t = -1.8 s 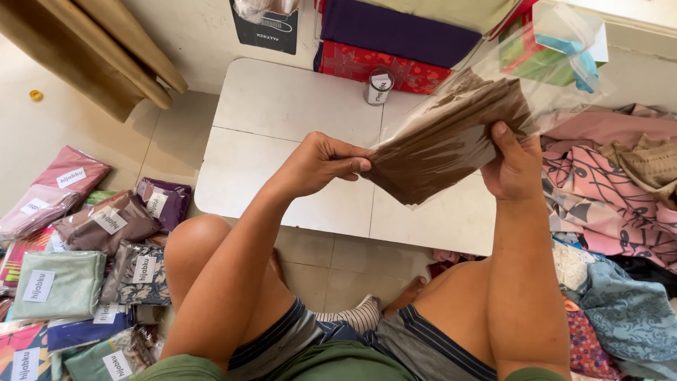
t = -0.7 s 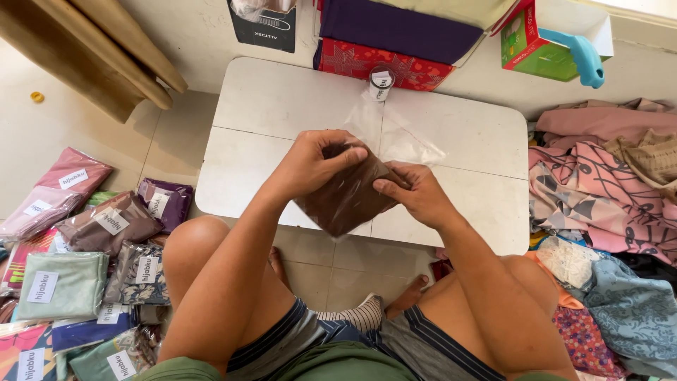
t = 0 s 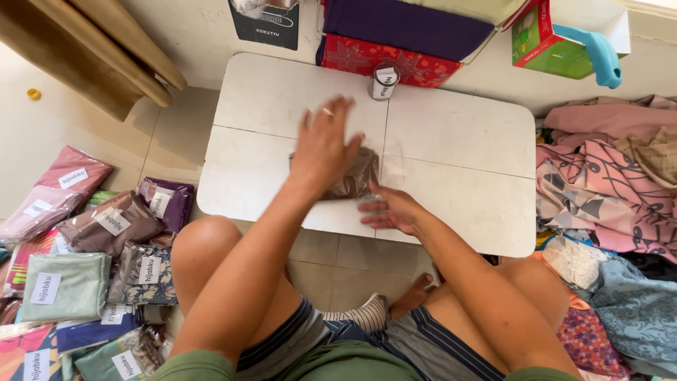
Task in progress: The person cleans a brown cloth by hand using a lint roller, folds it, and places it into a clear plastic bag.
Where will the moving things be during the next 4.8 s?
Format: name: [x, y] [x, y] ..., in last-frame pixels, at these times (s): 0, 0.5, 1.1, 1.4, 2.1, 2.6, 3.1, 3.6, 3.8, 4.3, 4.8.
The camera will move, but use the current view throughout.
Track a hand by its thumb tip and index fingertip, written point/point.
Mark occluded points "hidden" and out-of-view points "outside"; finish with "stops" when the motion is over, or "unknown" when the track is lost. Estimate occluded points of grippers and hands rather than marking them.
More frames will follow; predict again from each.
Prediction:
folded brown cloth in clear plastic bag: [344, 175] [349, 168] [337, 162] [340, 169] [348, 167] [351, 170] [351, 170] [351, 170] [352, 171] [349, 171] [353, 181]
white hijabku paper label: hidden hidden hidden [383, 74] [417, 177] [405, 176] [386, 176] [371, 178] [368, 180] [366, 182] [372, 174]
left hand: [358, 136]/[350, 98] [380, 177]/[369, 142] [376, 201]/[379, 162] [361, 191]/[358, 155] [349, 178]/[344, 146] [343, 180]/[338, 150] [346, 180]/[341, 150] [347, 178]/[342, 150] [345, 181]/[341, 153] [337, 186]/[335, 159] [333, 185]/[320, 168]
right hand: [372, 181]/[371, 191] [416, 158]/[416, 149] [391, 75]/[390, 67] [392, 71]/[387, 71] [421, 173]/[423, 166] [425, 156]/[412, 162] [394, 176]/[395, 164] [379, 180]/[381, 166] [379, 181]/[376, 167] [384, 194]/[381, 170] [421, 172]/[426, 151]

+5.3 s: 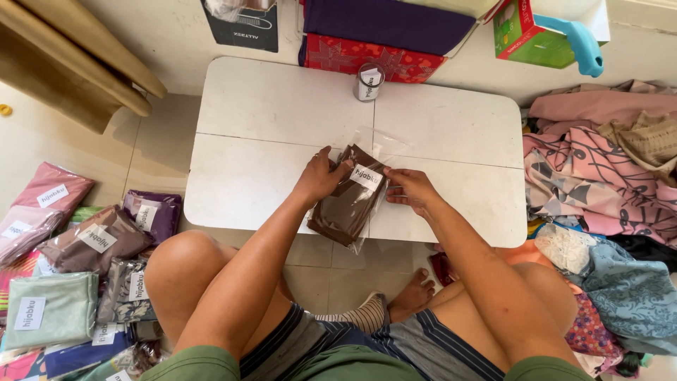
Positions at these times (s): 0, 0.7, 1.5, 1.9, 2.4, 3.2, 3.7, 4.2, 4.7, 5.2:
folded brown cloth in clear plastic bag: [349, 195] [361, 181] [363, 185] [356, 187] [361, 196] [360, 185] [361, 186] [355, 183] stops
white hijabku paper label: [366, 177] [376, 172] [373, 184] [370, 185] [371, 191] [371, 175] [370, 172] [361, 170] stops
left hand: [351, 164]/[328, 151] [348, 139]/[352, 134] [345, 135]/[336, 126] [336, 135]/[336, 125] [333, 150]/[357, 150] [352, 167]/[334, 168] [362, 171]/[360, 139] [353, 182]/[356, 149] stops
right hand: [385, 169]/[388, 174] [400, 151]/[397, 149] [402, 153]/[405, 137] [381, 173]/[386, 155] [378, 182]/[389, 184] [379, 166]/[389, 163] [367, 163]/[382, 134] [360, 174]/[370, 147] stops

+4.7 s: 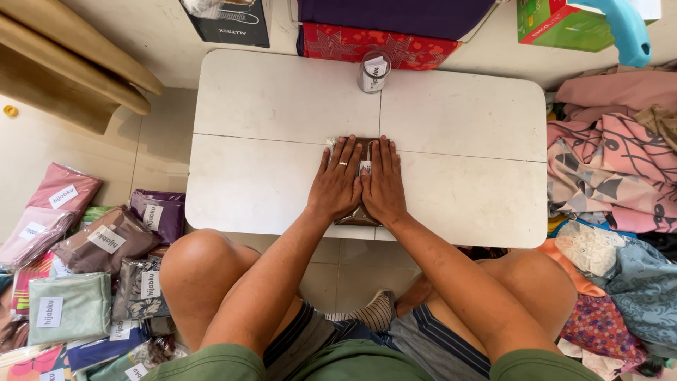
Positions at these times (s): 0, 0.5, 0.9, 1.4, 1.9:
folded brown cloth in clear plastic bag: [360, 181] [360, 181] [364, 180] [352, 163] [286, 304]
white hijabku paper label: [365, 167] [365, 167] [374, 168] [368, 157] [300, 297]
left hand: [357, 180]/[359, 145] [357, 180]/[360, 145] [355, 165]/[328, 139] [342, 147]/[333, 124] [258, 327]/[191, 290]
right hand: [365, 170]/[374, 141] [364, 171]/[373, 143] [379, 158]/[397, 141] [379, 151]/[384, 130] [342, 251]/[355, 198]

